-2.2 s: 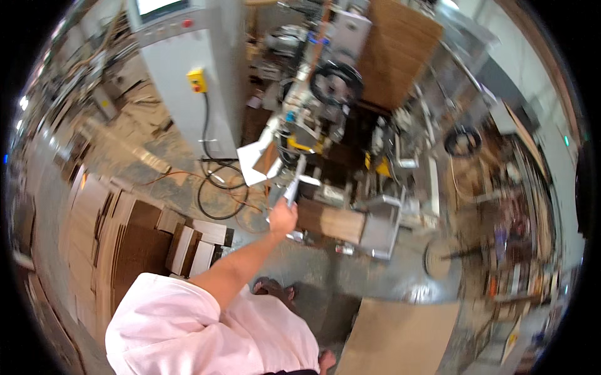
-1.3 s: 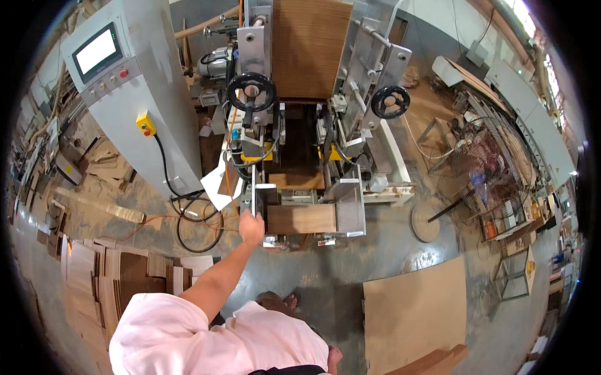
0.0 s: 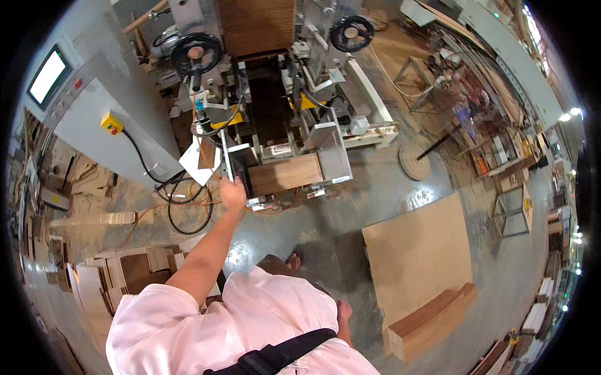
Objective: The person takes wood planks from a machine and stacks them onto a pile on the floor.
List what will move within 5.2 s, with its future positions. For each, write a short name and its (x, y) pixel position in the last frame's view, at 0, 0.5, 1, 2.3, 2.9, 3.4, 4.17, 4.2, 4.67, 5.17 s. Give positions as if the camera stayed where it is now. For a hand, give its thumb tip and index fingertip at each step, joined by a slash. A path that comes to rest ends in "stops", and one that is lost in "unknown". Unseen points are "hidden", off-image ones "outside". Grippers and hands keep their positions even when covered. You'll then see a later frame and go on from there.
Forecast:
stack of wood-grain planks: (285, 174) (285, 174) (285, 174) (293, 171) (287, 174) (267, 183) (186, 239) stops
left hand: (238, 177)/(232, 181) (236, 175)/(231, 178) (240, 180)/(233, 182) (221, 199)/(231, 203) (226, 338)/(232, 341) (221, 321)/(226, 324) (224, 335)/(230, 335) (228, 338)/(234, 337) (223, 342)/(229, 343) (213, 337)/(221, 336)
right hand: (338, 301)/(339, 302) (348, 273)/(346, 273) (304, 205)/(305, 209) (321, 176)/(306, 169) (326, 176)/(302, 155) (305, 173)/(275, 154) (199, 213)/(190, 218) (199, 215)/(190, 220) (197, 223)/(184, 227) (198, 221)/(183, 225)

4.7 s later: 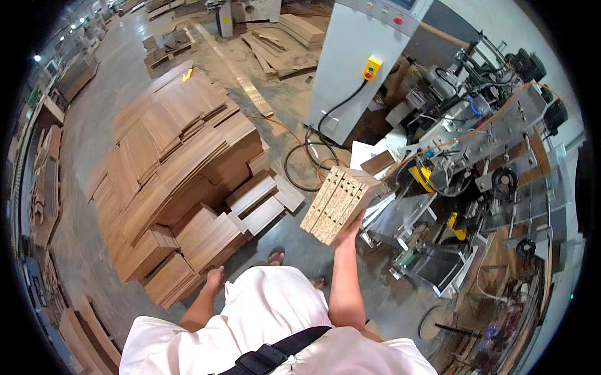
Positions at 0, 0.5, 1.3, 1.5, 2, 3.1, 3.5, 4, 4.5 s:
stack of wood-grain planks: (342, 203) (348, 206) (401, 234) (419, 292) (385, 367) outside outside outside outside
left hand: (223, 267)/(224, 273) (221, 255)/(222, 259) (246, 229)/(244, 235) (276, 229)/(269, 232) (362, 279)/(352, 273) (438, 371)/(431, 367) outside outside outside
right hand: (365, 211)/(349, 198) (371, 213)/(355, 197) (427, 261)/(411, 237) (423, 317)/(422, 294) outside/(375, 369) outside outside outside outside

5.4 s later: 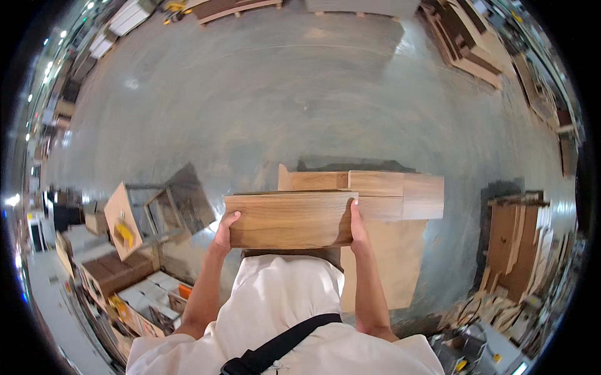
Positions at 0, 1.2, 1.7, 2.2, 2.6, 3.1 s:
stack of wood-grain planks: (291, 220) (300, 184) (308, 193) (313, 189) (312, 187) (317, 187)
left hand: (237, 212)/(244, 208) (274, 177)/(275, 183) (280, 183)/(277, 183) (293, 182)/(294, 173) (321, 182)/(323, 174) (333, 182)/(335, 174)
right hand: (356, 200)/(348, 203) (327, 176)/(331, 186) (334, 194)/(338, 201) (300, 200)/(295, 198) (333, 202)/(329, 200) (340, 200)/(336, 197)

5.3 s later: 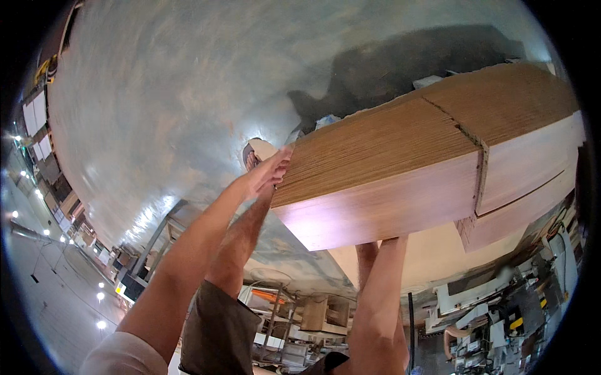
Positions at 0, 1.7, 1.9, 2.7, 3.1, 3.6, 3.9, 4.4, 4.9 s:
stack of wood-grain planks: (377, 195) (381, 208) (377, 202) (377, 198) (378, 194) (382, 175) (362, 162) (391, 190) (385, 195)
left hand: (288, 146)/(298, 152) (265, 156)/(311, 153) (248, 180)/(290, 167) (243, 188)/(291, 178) (254, 174)/(283, 160) (349, 183)/(338, 147) (347, 169)/(332, 149) (469, 136)/(442, 127) (501, 130)/(474, 111)

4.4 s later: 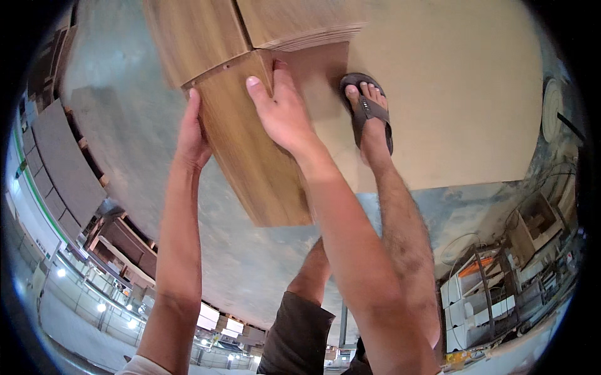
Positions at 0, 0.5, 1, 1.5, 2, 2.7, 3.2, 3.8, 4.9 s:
stack of wood-grain planks: (254, 145) (273, 143) stops
left hand: (195, 88)/(223, 84) (174, 67)/(200, 61) (179, 55)/(211, 51) (178, 41)/(205, 39) outside (140, 63)/(161, 57) (289, 268)/(303, 262) (298, 278)/(311, 268) (322, 269)/(332, 258)
right hand: (252, 79)/(282, 65) outside/(393, 11) outside outside unknown

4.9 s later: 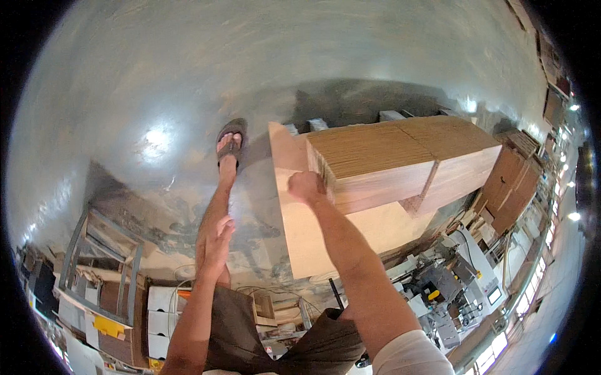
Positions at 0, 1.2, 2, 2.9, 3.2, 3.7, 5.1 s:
left hand: (229, 224)/(230, 219) (183, 209)/(170, 195) (466, 315)/(465, 302) (507, 255)/(502, 248) (505, 246)/(499, 240) (498, 255)/(492, 252) (518, 190)/(515, 187)
right hand: (294, 186)/(298, 188) (304, 330)/(304, 324) (303, 350)/(303, 346) (410, 320)/(408, 318) (421, 307)/(419, 305) (447, 291)/(444, 290) (485, 239)/(485, 237)

